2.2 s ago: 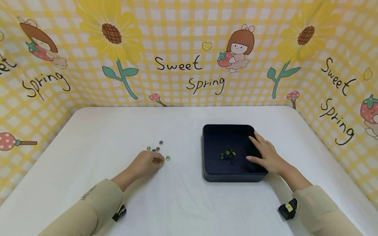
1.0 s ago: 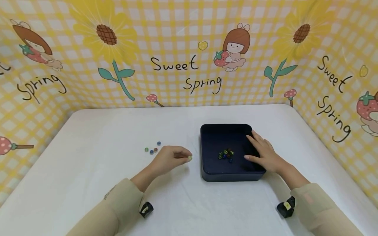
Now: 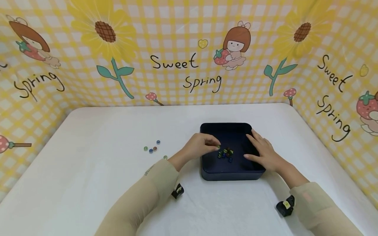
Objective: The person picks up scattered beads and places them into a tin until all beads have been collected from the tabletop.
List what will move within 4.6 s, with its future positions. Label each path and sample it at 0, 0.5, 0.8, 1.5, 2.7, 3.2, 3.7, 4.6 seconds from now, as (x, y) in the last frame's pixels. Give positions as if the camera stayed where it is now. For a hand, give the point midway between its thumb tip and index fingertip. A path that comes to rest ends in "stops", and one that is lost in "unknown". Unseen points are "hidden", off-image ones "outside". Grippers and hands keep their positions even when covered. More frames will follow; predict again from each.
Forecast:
left hand: (212, 147) (215, 145) (214, 146) (214, 148) (206, 144) (193, 148) (177, 152) (148, 149)

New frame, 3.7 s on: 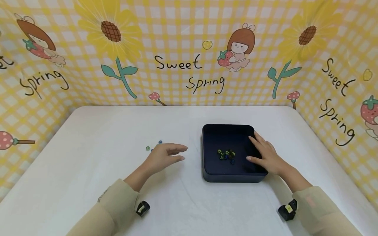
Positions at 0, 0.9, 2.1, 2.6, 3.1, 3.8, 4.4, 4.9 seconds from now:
green glass bead: (148, 148) hidden (149, 146) (149, 144) (162, 145) (191, 143) (219, 142) (230, 142)
left hand: (180, 152) (151, 148) (144, 146) (144, 144) (157, 145) (185, 143) (213, 141) (224, 141)

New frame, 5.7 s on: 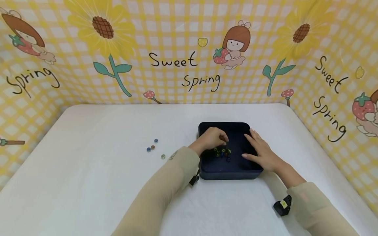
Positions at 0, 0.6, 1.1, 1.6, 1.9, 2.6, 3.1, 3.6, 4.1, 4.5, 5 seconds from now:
left hand: (220, 142) (217, 145) (216, 145) (220, 139) (218, 140) (204, 145) (190, 146) (172, 145) (157, 146) (148, 146) (144, 148)

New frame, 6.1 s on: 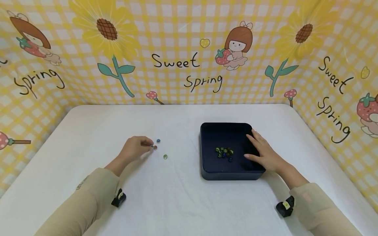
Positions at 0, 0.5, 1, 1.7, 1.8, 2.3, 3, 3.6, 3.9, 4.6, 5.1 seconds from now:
blue glass bead: (152, 147) (163, 144) (180, 146) (206, 146) (210, 145) (222, 144) (224, 140) hidden hidden hidden hidden
left hand: (147, 146) (158, 144) (174, 145) (199, 146) (204, 145) (216, 143) (218, 140) (216, 143) (215, 143) (217, 141) (204, 136)

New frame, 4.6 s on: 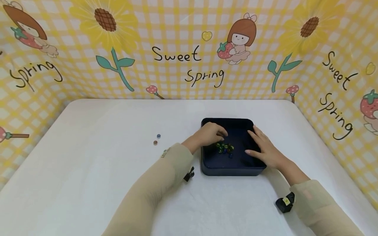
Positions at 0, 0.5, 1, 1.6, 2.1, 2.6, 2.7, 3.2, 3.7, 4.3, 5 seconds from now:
blue glass bead: (159, 136) (159, 136) (159, 136) (159, 136) (159, 136) (159, 136) (159, 136) (159, 136) (162, 129) (179, 129) (202, 133)
left hand: (218, 137) (205, 133) (188, 130) (168, 129) (156, 131) (154, 135) (154, 135) (154, 136) (157, 129) (173, 128) (196, 132)

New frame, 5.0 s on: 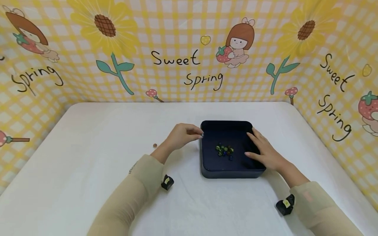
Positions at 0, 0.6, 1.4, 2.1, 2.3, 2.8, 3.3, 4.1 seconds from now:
blue glass bead: (202, 136) (219, 138) (227, 136) (226, 142) (226, 143) hidden hidden hidden
left hand: (196, 135) (213, 137) (221, 136) (220, 143) (219, 143) (219, 143) (222, 138) (210, 142)

